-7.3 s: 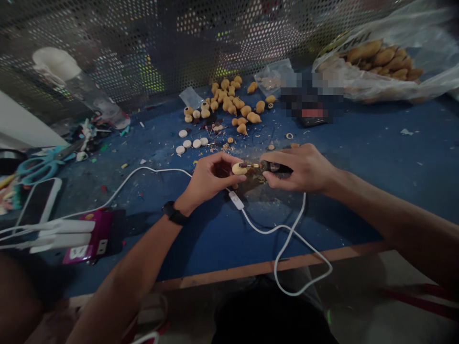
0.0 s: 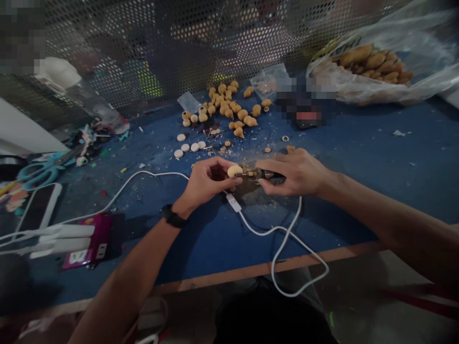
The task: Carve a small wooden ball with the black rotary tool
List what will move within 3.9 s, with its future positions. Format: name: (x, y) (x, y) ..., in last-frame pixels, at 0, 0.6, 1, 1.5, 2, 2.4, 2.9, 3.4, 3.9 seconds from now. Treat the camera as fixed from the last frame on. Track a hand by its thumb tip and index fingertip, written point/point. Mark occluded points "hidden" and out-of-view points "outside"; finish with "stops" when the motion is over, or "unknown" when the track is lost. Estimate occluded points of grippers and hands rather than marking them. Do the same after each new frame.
small pale wooden ball: (235, 171) (235, 168) (230, 162) (232, 165) (232, 166) (233, 167) (233, 166) stops
black rotary tool: (270, 175) (270, 167) stops
left hand: (247, 185)/(236, 173) (244, 180)/(238, 166) (238, 173)/(233, 157) (240, 175)/(235, 161) (242, 175)/(233, 162) (242, 176)/(235, 165) (240, 174)/(236, 159) (241, 171)/(240, 159) (239, 170)/(229, 153)

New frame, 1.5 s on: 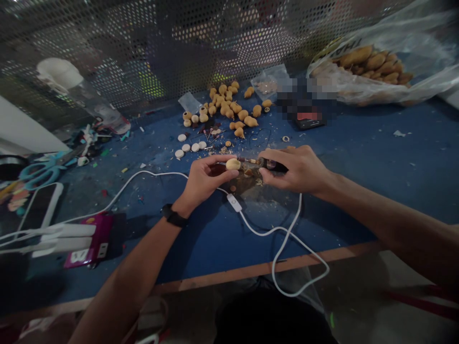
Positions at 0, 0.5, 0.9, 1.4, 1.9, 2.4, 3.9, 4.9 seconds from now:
left hand: (241, 175)/(236, 161) (243, 174)/(234, 162) (243, 176)/(236, 165) (241, 174)/(237, 159) (242, 170)/(241, 159) (240, 170)/(230, 153) (245, 175)/(236, 161) (243, 175)/(235, 160)

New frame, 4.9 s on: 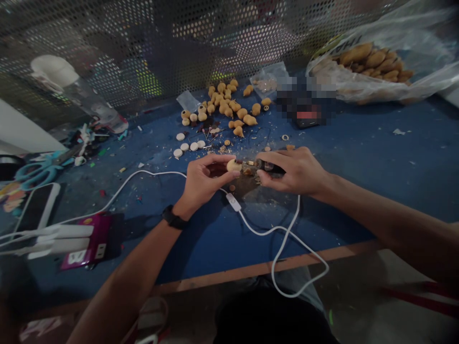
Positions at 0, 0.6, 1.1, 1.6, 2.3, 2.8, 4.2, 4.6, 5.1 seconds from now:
left hand: (242, 174)/(234, 160) (243, 174)/(238, 160) (242, 174)/(238, 160) (243, 176)/(233, 163) (244, 175)/(237, 163) (244, 176)/(234, 165) (240, 174)/(225, 164) stops

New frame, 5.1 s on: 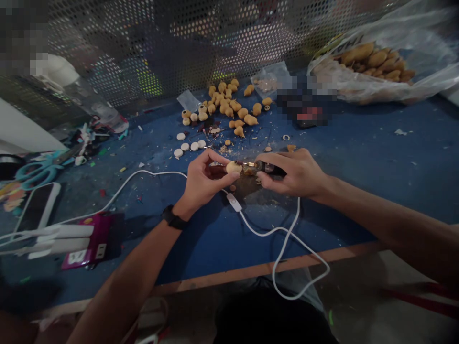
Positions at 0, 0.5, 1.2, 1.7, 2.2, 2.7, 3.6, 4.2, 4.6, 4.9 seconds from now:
left hand: (243, 175)/(226, 167) (245, 178)/(234, 165) (241, 171)/(236, 160) (242, 172)/(234, 160) (244, 178)/(231, 153) (243, 178)/(227, 151) stops

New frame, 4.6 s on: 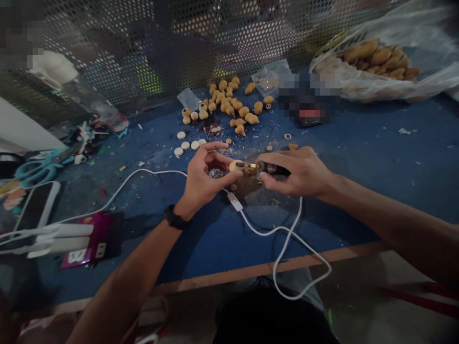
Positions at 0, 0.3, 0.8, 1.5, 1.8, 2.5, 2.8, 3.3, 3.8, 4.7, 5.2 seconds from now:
small pale wooden ball: (236, 166) (236, 166) (236, 167) (237, 167) (237, 168) (237, 167) (237, 167) (236, 166) (234, 163) (225, 156) (226, 156)
left hand: (245, 175)/(226, 148) (244, 175)/(226, 148) (244, 176)/(227, 148) (244, 176)/(228, 149) (244, 176)/(230, 151) (245, 176)/(231, 152) (245, 176)/(230, 152) (245, 174)/(230, 152) (241, 169)/(235, 156) (223, 151)/(227, 147) (224, 155)/(225, 148)

